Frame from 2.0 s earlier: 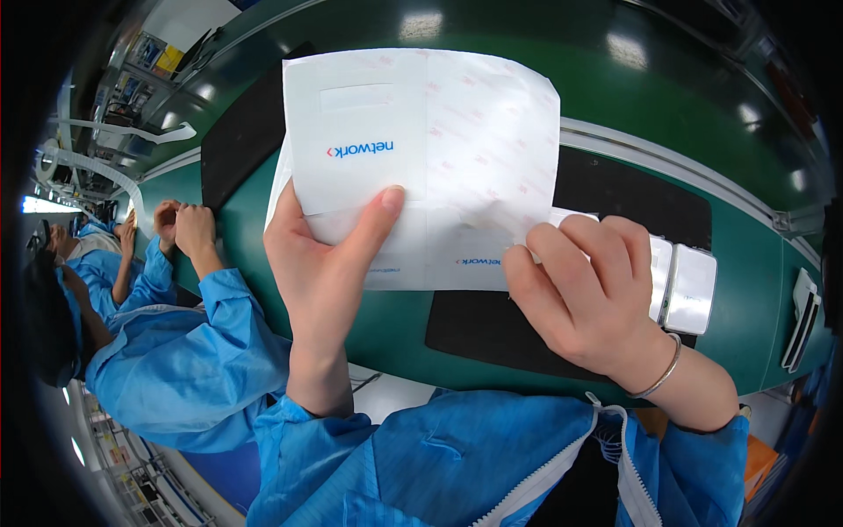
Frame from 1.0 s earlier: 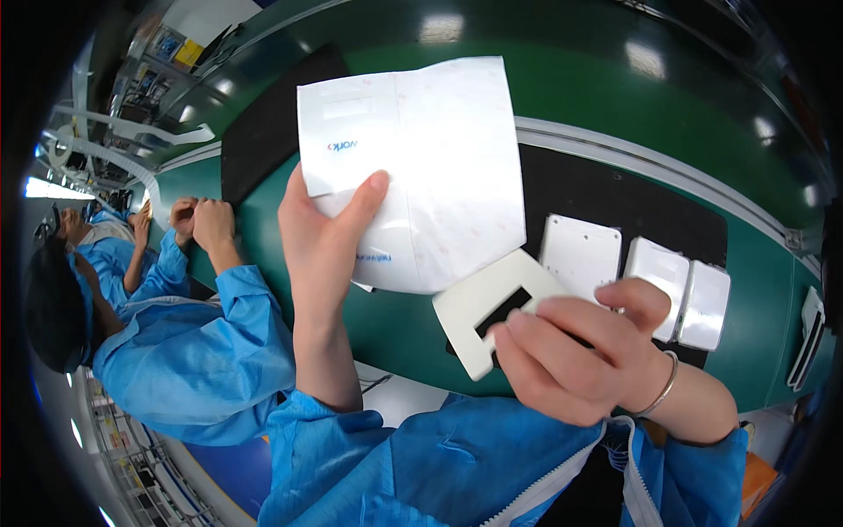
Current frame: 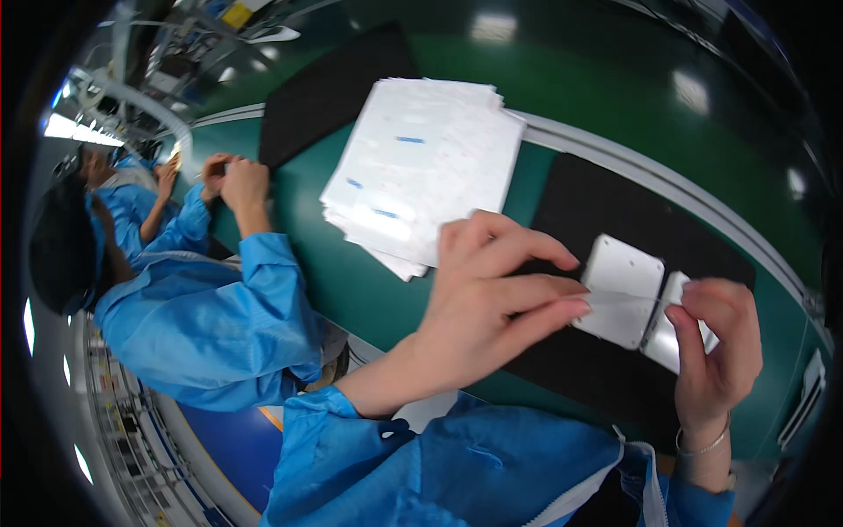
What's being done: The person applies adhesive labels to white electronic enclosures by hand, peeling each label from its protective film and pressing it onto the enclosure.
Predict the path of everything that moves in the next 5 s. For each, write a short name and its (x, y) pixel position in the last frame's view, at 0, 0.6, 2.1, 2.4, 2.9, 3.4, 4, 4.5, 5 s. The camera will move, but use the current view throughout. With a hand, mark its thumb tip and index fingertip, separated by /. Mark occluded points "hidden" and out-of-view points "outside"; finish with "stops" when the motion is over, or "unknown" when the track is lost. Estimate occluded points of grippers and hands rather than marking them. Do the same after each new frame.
white network label with window: (624, 308) (665, 266) (620, 293) (622, 288) (622, 278) (625, 275) (607, 289) (601, 289) (641, 32)
left hand: (565, 314)/(572, 289) (546, 349)/(561, 334) (554, 355)/(566, 330) (557, 361)/(565, 328) (559, 364)/(569, 331) (566, 354)/(577, 308) (555, 337)/(567, 275) (553, 338)/(565, 274) (549, 378)/(575, 342)
right hand: (663, 314)/(671, 305) (734, 264)/(735, 255) (664, 270)/(670, 270) (662, 273)/(669, 270) (659, 274)/(664, 270) (657, 274)/(662, 272) (657, 267)/(659, 264) (654, 265)/(664, 263) (638, 353)/(636, 321)

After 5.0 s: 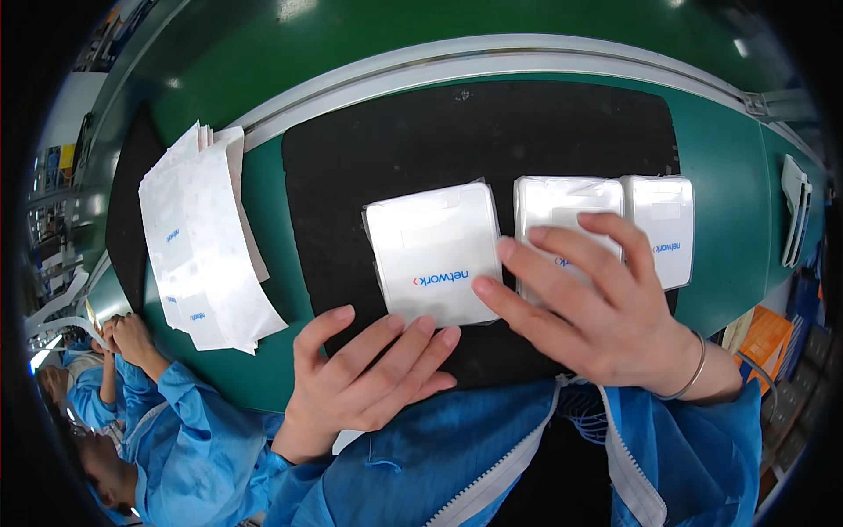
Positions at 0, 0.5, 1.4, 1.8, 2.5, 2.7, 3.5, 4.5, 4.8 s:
white label backing sheet: (208, 248) (208, 248) (190, 260) (393, 266) (561, 209) (557, 214) (575, 176) (571, 168) (555, 178)
white electronic enclosure: (433, 257) (438, 251) outside stops
white electronic enclosure: (566, 224) (570, 237) outside stops
white electronic enclosure: (661, 227) (663, 232) outside stops
black foam mat: (481, 231) (492, 229) outside outside stops
stack of white label sheets: (203, 240) (203, 240) (203, 240) (203, 240) (224, 224) (223, 230) (219, 261) hidden hidden
left hand: (441, 376)/(440, 335) (410, 386)/(423, 370) (268, 313)/(241, 279) (437, 322)/(451, 303) (188, 210)/(172, 239) (179, 217)/(155, 236) (203, 160)/(207, 158) (515, 122)/(490, 84) (494, 115)/(474, 72)
right hand: (532, 309)/(498, 284) (601, 369)/(605, 332) (445, 37)/(427, 8) (509, 218)/(456, 207) (608, 166)/(583, 152) (605, 171)/(581, 154) (619, 144)/(595, 125) (611, 162)/(623, 83) (599, 161)/(588, 141)

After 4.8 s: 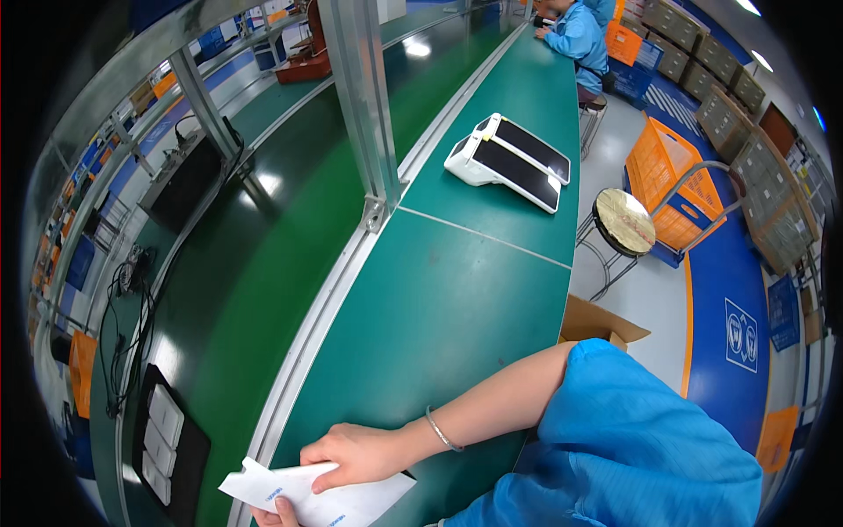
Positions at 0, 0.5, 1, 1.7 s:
white label backing sheet: (329, 498) (341, 481) (345, 488) (348, 461)
left hand: (286, 495)/(262, 475) (301, 484)/(282, 468) (286, 488)/(282, 470) (294, 463)/(291, 451)
right hand: (319, 491)/(315, 474) (331, 472)/(345, 459) (338, 469)/(352, 458) (344, 443)/(354, 431)

